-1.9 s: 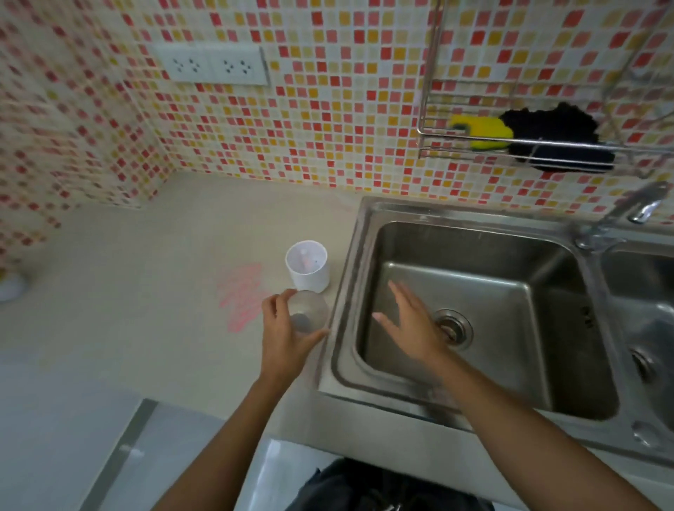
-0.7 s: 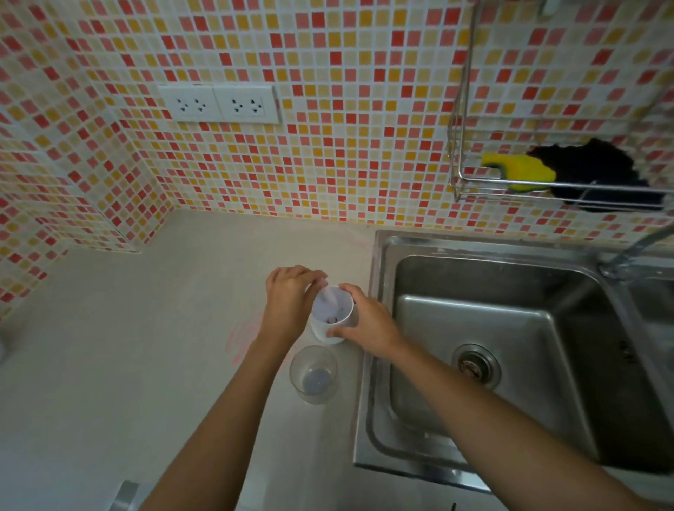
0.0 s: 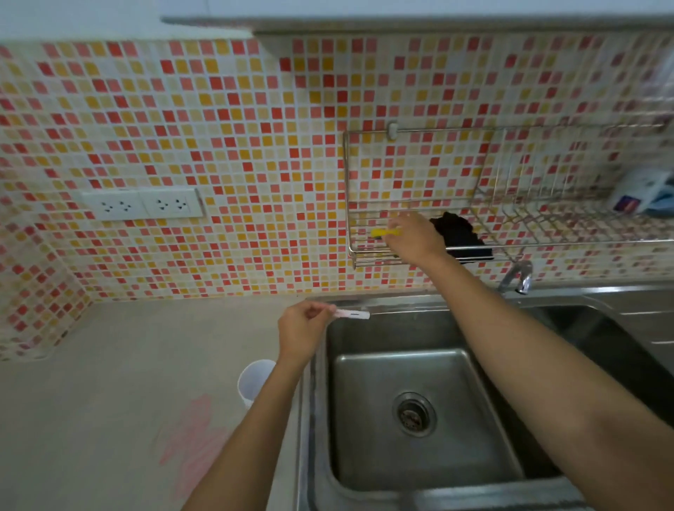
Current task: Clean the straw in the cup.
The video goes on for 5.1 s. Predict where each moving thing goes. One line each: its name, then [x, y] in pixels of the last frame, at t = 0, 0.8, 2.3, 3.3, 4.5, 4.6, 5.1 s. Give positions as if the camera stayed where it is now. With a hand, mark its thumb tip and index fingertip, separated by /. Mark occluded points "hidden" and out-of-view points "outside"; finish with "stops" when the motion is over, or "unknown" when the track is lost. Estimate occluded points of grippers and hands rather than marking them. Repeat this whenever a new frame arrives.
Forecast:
short white straw: [349, 314] [413, 294] [453, 314] [444, 309] [470, 301] [468, 310] [468, 316]
yellow sponge: [386, 232] [435, 290] [456, 311] [462, 318] [473, 314] [485, 309] [483, 320]
left hand: [333, 305]/[332, 308] [414, 295]/[406, 294] [454, 319]/[450, 311] [445, 309]/[449, 316] [454, 306]/[463, 319] [458, 307]/[466, 317] [461, 319]/[472, 327]
right hand: [383, 235]/[386, 229] [439, 298]/[432, 269] [465, 325]/[455, 303] [462, 331]/[459, 303] [473, 328]/[469, 301] [486, 318]/[487, 294] [484, 332]/[479, 308]

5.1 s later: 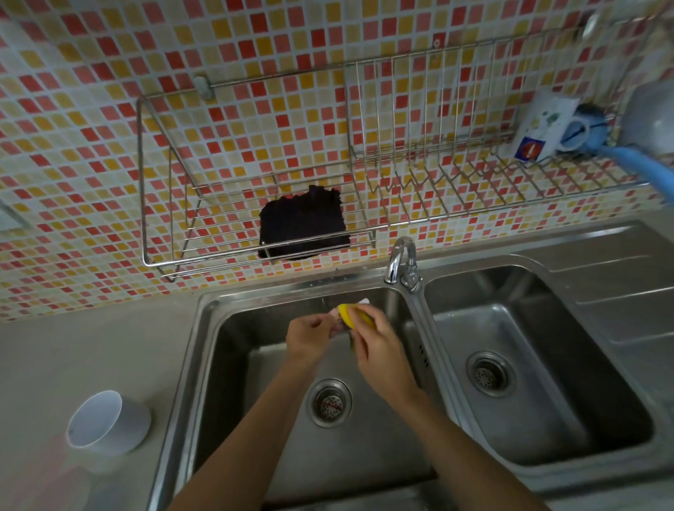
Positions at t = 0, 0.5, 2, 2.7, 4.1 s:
short white straw: [339, 313] [388, 304] [314, 339] [314, 346] [132, 354]
yellow sponge: [355, 316] [400, 304] [396, 331] [419, 299] [228, 245]
left hand: [333, 316]/[343, 325] [378, 302]/[376, 294] [306, 330]/[307, 320] [309, 336]/[309, 333] [123, 350]/[118, 343]
right hand: [353, 331]/[346, 304] [403, 314]/[405, 278] [391, 315]/[381, 321] [415, 286]/[407, 285] [213, 224]/[225, 222]

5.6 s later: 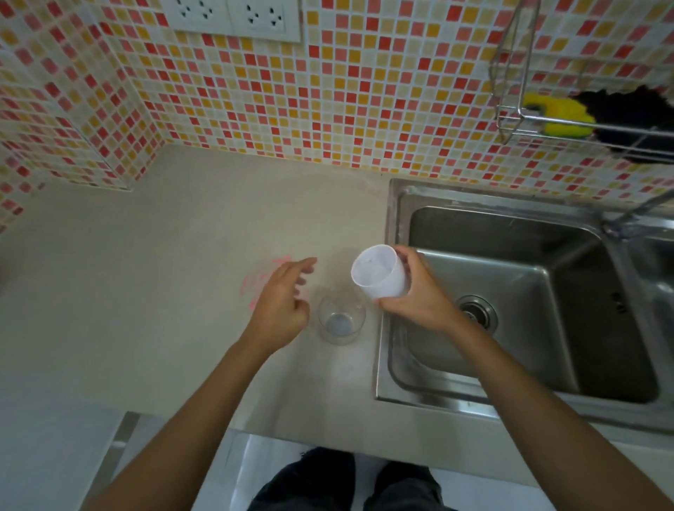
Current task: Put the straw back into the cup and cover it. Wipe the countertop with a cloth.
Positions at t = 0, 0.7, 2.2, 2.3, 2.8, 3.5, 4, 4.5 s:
white cup-shaped cover: [380, 273] [354, 287] [349, 289] [349, 289] [349, 289] [349, 289] [349, 289] [359, 296]
black cloth: [632, 122] [632, 122] [632, 122] [632, 122] [632, 122] [629, 120] outside [420, 263]
left hand: [298, 303]/[315, 262] [362, 327]/[341, 274] [431, 254]/[411, 209] [477, 254]/[460, 204] [643, 112]/[636, 50] [647, 112]/[619, 56] [584, 152]/[571, 91] [381, 293]/[348, 243]
right hand: [373, 302]/[389, 250] [348, 308]/[346, 243] [465, 304]/[487, 270] [500, 290]/[528, 258] outside [609, 118]/[601, 112] outside [430, 256]/[418, 245]

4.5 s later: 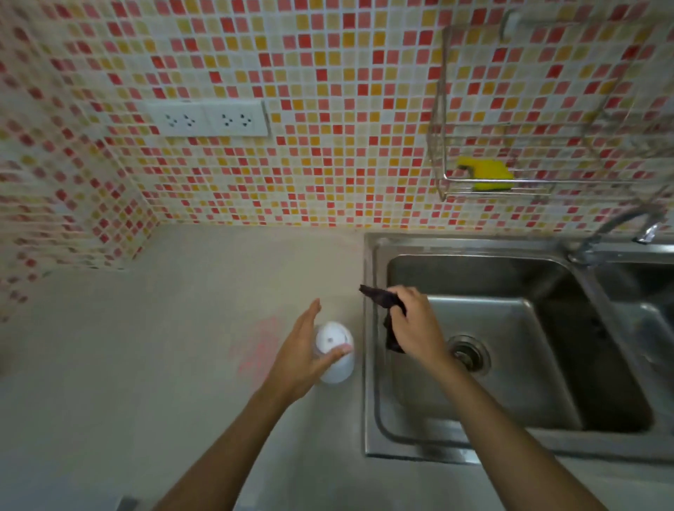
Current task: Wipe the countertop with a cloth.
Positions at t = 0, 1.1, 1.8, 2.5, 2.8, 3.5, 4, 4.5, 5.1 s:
white cup-shaped cover: [334, 351] [176, 295] [173, 291] [169, 281] [179, 273] [204, 307] [209, 291] [230, 281] [242, 281]
black cloth: [388, 313] [241, 366] [305, 268] [255, 297] [203, 420] [275, 403] [258, 419] [346, 248] [362, 251]
left hand: [351, 346]/[320, 301] [202, 308]/[165, 282] [199, 307]/[164, 278] [192, 296]/[156, 271] [200, 287]/[166, 263] [223, 325]/[193, 292] [230, 308]/[199, 275] [250, 298]/[223, 266] [261, 302]/[234, 266]
right hand: [396, 305]/[384, 296] [221, 373]/[217, 351] [284, 268]/[294, 255] [228, 301]/[244, 284] [180, 429]/[184, 396] [253, 413]/[255, 381] [232, 433]/[238, 398] [334, 247]/[344, 236] [346, 252]/[359, 240]

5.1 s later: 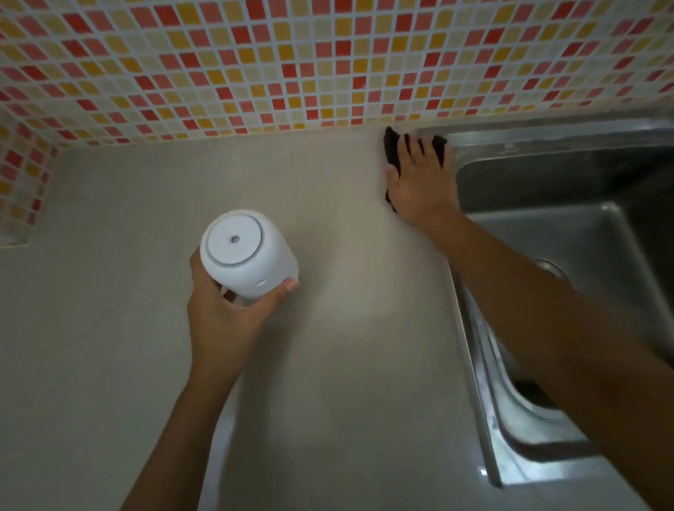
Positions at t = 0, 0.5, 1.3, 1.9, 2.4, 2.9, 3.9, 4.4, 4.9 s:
white cup-shaped cover: [249, 254] [235, 269] [175, 287] [274, 273] [297, 285] stops
black cloth: [413, 161] [430, 259] [403, 224] [406, 318] [409, 351] [415, 384] outside outside outside
left hand: [294, 287]/[225, 226] [282, 297]/[211, 240] [229, 308]/[147, 260] [317, 301]/[250, 248] [338, 324]/[270, 270] [397, 327]/[371, 323] outside outside outside
right hand: [394, 166]/[408, 142] [409, 267]/[422, 232] [378, 231]/[392, 202] [383, 335]/[383, 291] [379, 368]/[389, 317] [420, 359]/[437, 327] outside outside outside

